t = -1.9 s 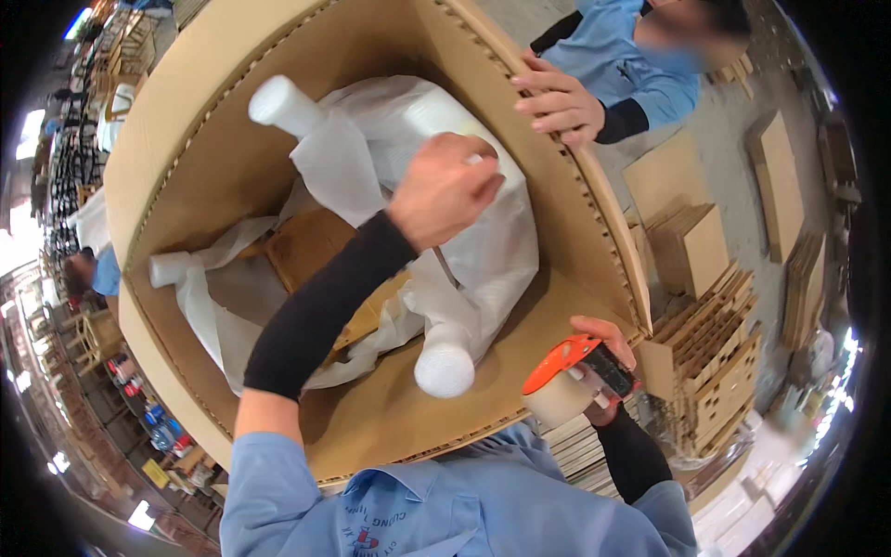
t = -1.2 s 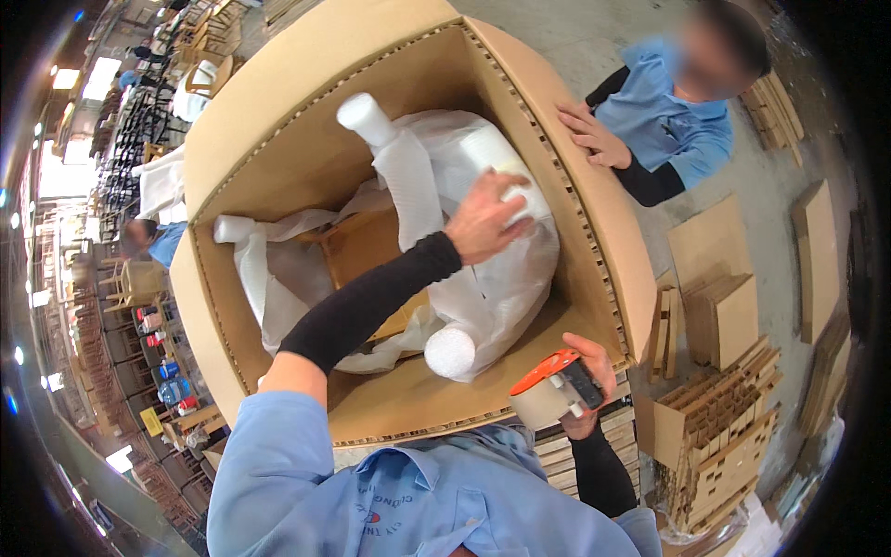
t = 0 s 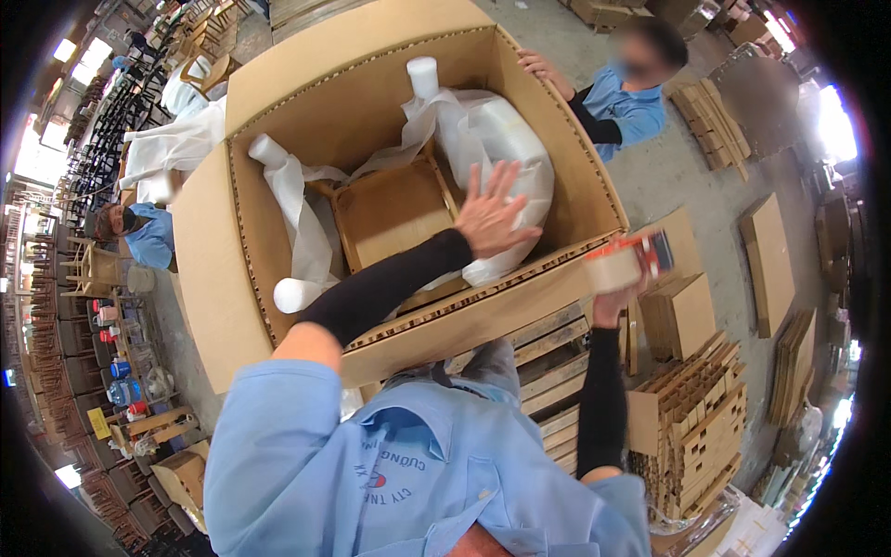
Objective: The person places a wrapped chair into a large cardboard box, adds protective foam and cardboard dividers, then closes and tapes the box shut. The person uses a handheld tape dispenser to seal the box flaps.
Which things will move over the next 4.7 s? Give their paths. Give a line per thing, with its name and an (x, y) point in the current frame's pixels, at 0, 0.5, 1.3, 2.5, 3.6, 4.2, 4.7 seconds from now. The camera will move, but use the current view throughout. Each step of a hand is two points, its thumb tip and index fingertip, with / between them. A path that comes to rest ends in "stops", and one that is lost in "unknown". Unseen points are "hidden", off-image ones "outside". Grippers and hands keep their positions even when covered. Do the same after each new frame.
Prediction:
orange tape dispenser with tape roll: (625, 263) (595, 409) (506, 500) (565, 531) (682, 503) (696, 485) (696, 485)
left hand: (529, 232)/(513, 204) (298, 259)/(279, 243) (713, 530)/outside (733, 492)/(723, 502) (657, 485)/(652, 482) outside outside
right hand: (624, 256)/(632, 244) (594, 412)/(599, 406) (507, 497)/(503, 496) (567, 528)/(561, 528) (679, 505)/(674, 507) (689, 462)/(690, 461) (691, 439)/(694, 444)

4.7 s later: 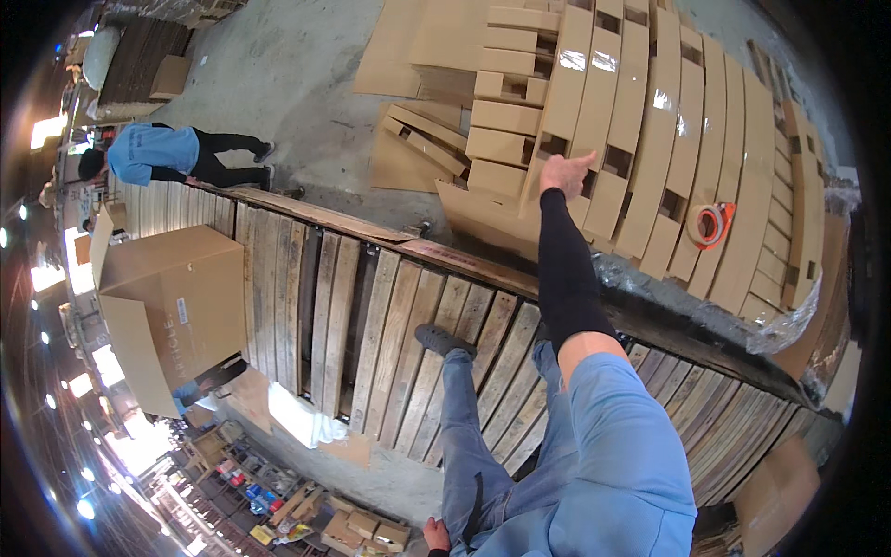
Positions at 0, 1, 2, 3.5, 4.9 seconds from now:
long cardboard divider with square holes: (596, 109) (78, 427) (43, 375) (72, 273) (103, 281)
long cardboard divider with square holes: (564, 95) (137, 440) (107, 423) (121, 412) (129, 407)
left hand: (441, 517)/(438, 523) (202, 432)/(197, 394) (141, 428)/(139, 399) (142, 429)/(143, 417) (142, 412)/(144, 412)
right hand: (560, 157)/(595, 154) (272, 466)/(235, 426) (115, 376)/(98, 359) (77, 270)/(74, 269) (99, 295)/(97, 292)

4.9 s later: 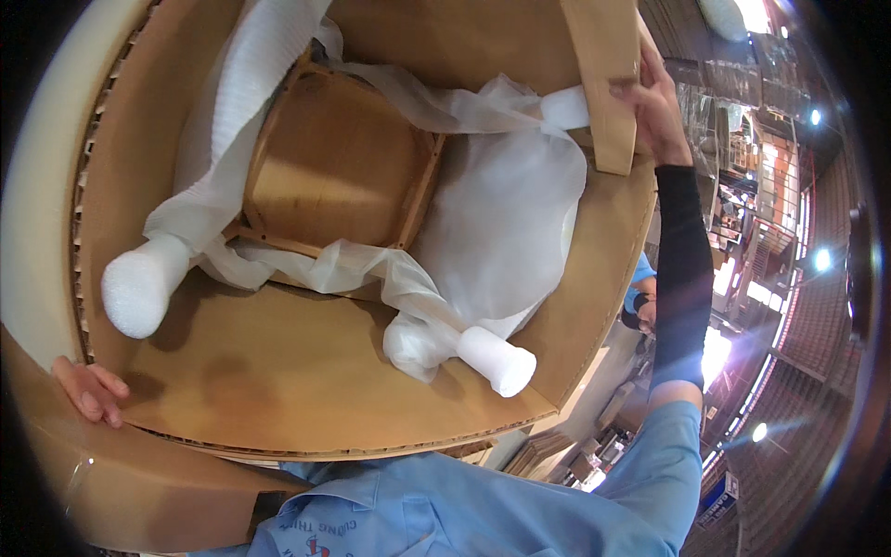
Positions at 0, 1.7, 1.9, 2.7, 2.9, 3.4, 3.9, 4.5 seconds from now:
long cardboard divider with square holes: (606, 63) (633, 60) (582, 35) outside outside outside outside outside
long cardboard divider with square holes: (118, 487) hidden (172, 458) (282, 305) stops
foam-wrapped wooden chair: (341, 164) (341, 164) (341, 164) (341, 164) (364, 181) (434, 179) (407, 162) (361, 169)
right hand: (618, 82)/(624, 27) (608, 100)/(620, 81) (585, 93)/(610, 66) outside outside outside outside outside

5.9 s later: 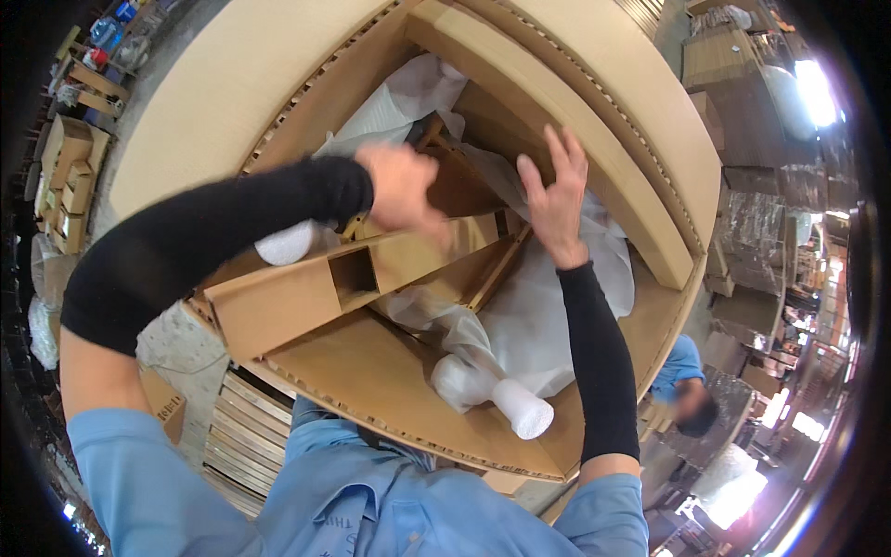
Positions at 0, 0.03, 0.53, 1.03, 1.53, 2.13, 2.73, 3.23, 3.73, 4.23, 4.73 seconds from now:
long cardboard divider with square holes: (383, 265) (383, 265) (371, 321) (419, 447) (722, 412) (637, 328) (521, 306) (552, 312) (464, 313) (367, 338) (348, 348)
foam-wrapped wooden chair: (452, 202) (452, 202) (452, 202) (452, 202) (452, 202) (431, 237) (418, 252) (428, 277) (380, 295) (380, 295) (375, 314)
left hand: (439, 196)/(409, 157) (416, 250)/(396, 195) (264, 404)/(265, 364) outside (605, 485)/(639, 432) (519, 404)/(507, 374) (504, 394)/(515, 364) (496, 419)/(518, 371) (430, 391)/(405, 342) (145, 282)/(146, 223) (201, 271)/(233, 249)
right hand: (516, 143)/(542, 111) (522, 167)/(548, 135) (584, 363)/(614, 321) (720, 443)/(748, 410) (658, 464)/(664, 400) (565, 431)/(594, 390) (522, 421)/(569, 386) (525, 421)/(573, 374) (505, 408)/(533, 381) (512, 416)/(544, 381) (316, 322)/(292, 222)

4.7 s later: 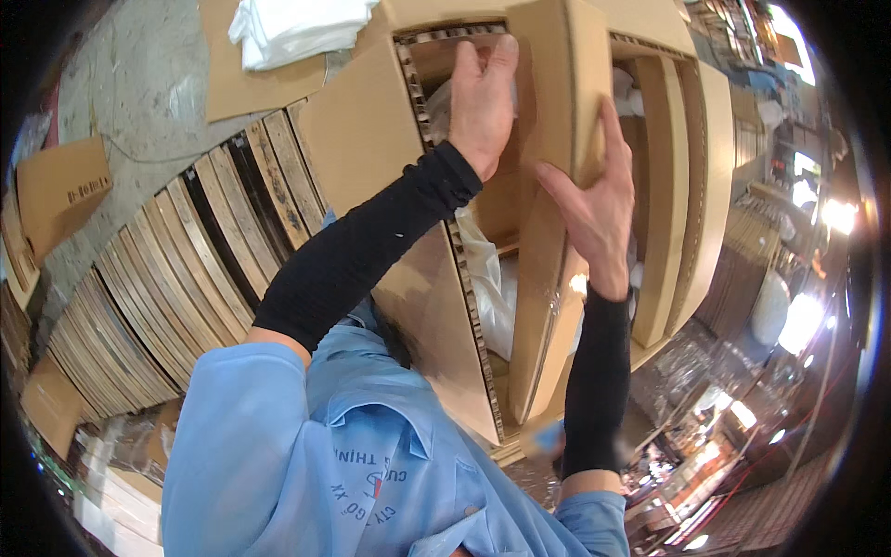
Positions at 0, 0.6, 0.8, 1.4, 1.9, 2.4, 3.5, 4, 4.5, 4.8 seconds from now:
foam-wrapped wooden chair: (501, 202) (504, 174) (496, 177) (485, 190) stops
left hand: (508, 34)/(515, 52) outside/(538, 33) outside/(538, 21) (540, 21)/(497, 25) (523, 33)/(514, 59) (493, 37)/(502, 57) (529, 84)/(516, 100) (515, 79)/(503, 98) (495, 44)/(486, 70) (493, 26)/(492, 36)
right hand: (549, 169)/(610, 104) (563, 182)/(615, 122) (559, 190)/(609, 128) (546, 157)/(604, 98) (566, 125)/(547, 97) (556, 128)/(541, 86) (559, 115)/(550, 76) (561, 115)/(554, 75) (562, 126)/(545, 81) (557, 127)/(541, 81)

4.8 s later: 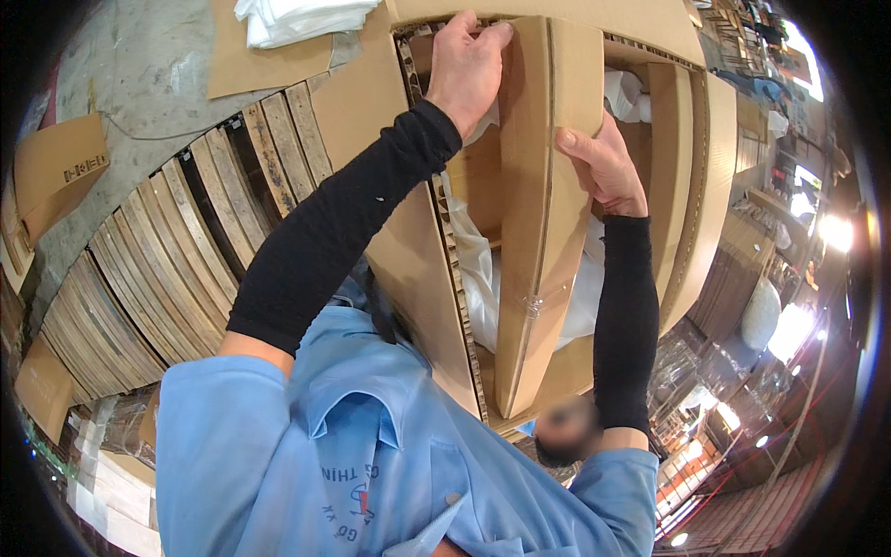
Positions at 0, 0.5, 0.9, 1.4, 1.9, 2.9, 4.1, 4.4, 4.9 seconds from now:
long cardboard divider with square holes: (546, 209) (540, 224) (536, 223) (534, 219) (528, 218) (501, 210) (530, 182) (534, 184) (538, 177)
left hand: (504, 25)/(502, 34) (504, 9)/(513, 10) (562, 106)/(507, 74) (549, 108)/(508, 79) (537, 102)/(501, 80) (501, 50)/(478, 48) (515, 55)/(497, 81) (508, 28)/(499, 73) (444, 29)/(462, 79)
right hand: (561, 133)/(549, 83) (536, 127)/(537, 71) (541, 132)/(535, 76) (536, 130)/(528, 79) (527, 128)/(521, 79) (489, 126)/(494, 74) (559, 134)/(531, 72) (555, 136)/(528, 72) (567, 142)/(532, 78)

